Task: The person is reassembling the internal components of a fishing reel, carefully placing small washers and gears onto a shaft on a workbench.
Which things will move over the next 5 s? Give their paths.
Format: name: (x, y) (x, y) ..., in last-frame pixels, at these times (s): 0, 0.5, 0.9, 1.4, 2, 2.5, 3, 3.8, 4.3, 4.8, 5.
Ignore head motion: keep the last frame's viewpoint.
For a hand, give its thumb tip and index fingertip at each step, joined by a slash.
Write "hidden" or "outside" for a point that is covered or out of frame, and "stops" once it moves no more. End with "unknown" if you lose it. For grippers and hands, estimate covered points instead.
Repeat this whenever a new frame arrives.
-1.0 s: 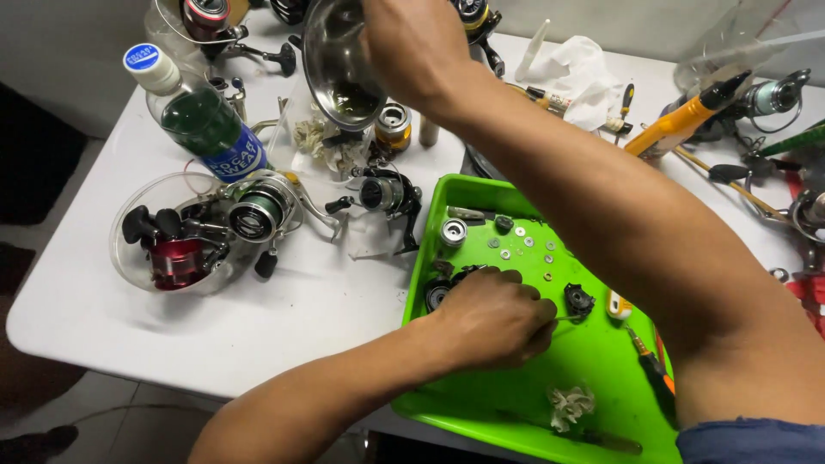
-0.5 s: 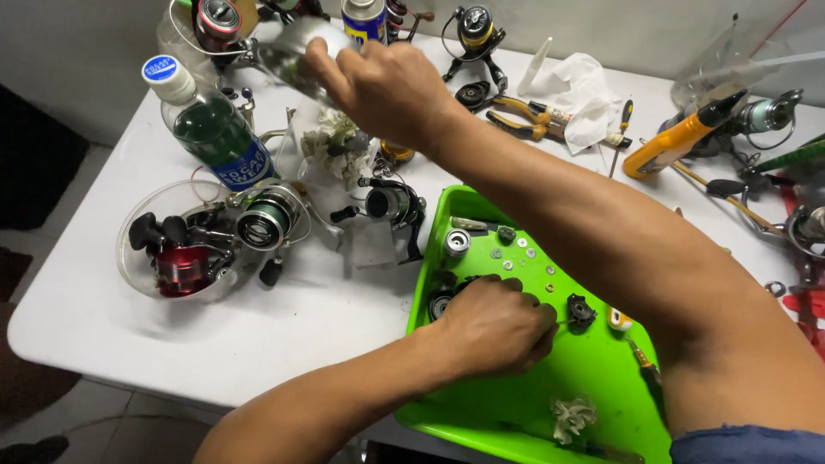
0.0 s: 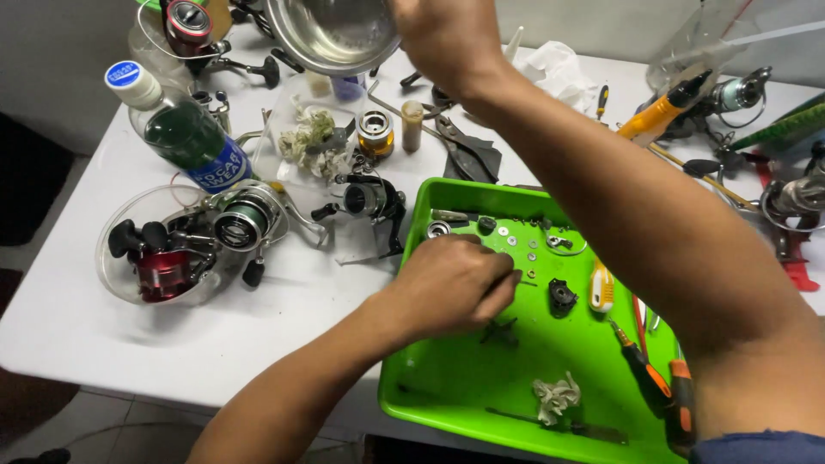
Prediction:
stainless steel bowl: (335, 23) (594, 166) (590, 220) (568, 245) (517, 262) (515, 255) (514, 242) (512, 268) (517, 255) (516, 249) (521, 256)
crumpled stained tissue wad: (556, 398) (556, 398) (556, 398) (556, 398) (556, 398) (597, 334) (513, 301) (497, 197) (540, 230) (488, 261) (506, 304)
left hand: (514, 279)/(489, 284) (508, 291)/(496, 287) (492, 296)/(496, 290) (484, 206)/(507, 204) (455, 202)/(537, 222) (456, 199)/(530, 214) (468, 199)/(533, 218) (475, 204)/(531, 214) (468, 206)/(539, 210) (467, 207)/(540, 225) (476, 213)/(545, 234)
right hand: outside/(415, 11) (658, 153)/(650, 153) (655, 214)/(645, 202) (632, 232)/(616, 215) (586, 379)/(574, 333) (608, 357)/(605, 324) (516, 322)/(522, 316) (493, 222)/(503, 217) (547, 233)/(562, 229) (485, 290)/(489, 283) (539, 313)/(533, 311)

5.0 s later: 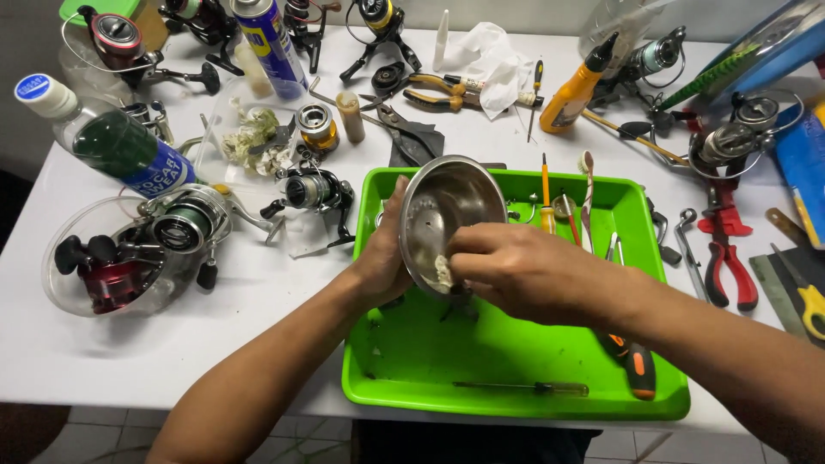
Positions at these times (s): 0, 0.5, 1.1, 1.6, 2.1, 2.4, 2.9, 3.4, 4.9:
crumpled stained tissue wad: (442, 272) (440, 237) (438, 196) (421, 265) (438, 255) (446, 250) (444, 250) (441, 194) hidden
left hand: (401, 187)/(476, 202) (407, 189)/(464, 195) (401, 183)/(476, 190) (405, 199)/(480, 220) (409, 195)/(466, 203) (409, 197)/(455, 186) (421, 197)/(455, 171) (397, 177)/(475, 181) (410, 187)/(472, 211)
right hand: (474, 276)/(464, 274) (455, 213)/(457, 212) (459, 207)/(450, 200) (435, 275)/(435, 274) (451, 211)/(463, 213) (463, 249)/(466, 244) (438, 268)/(430, 253) (461, 204)/(453, 201) (431, 218)/(442, 232)

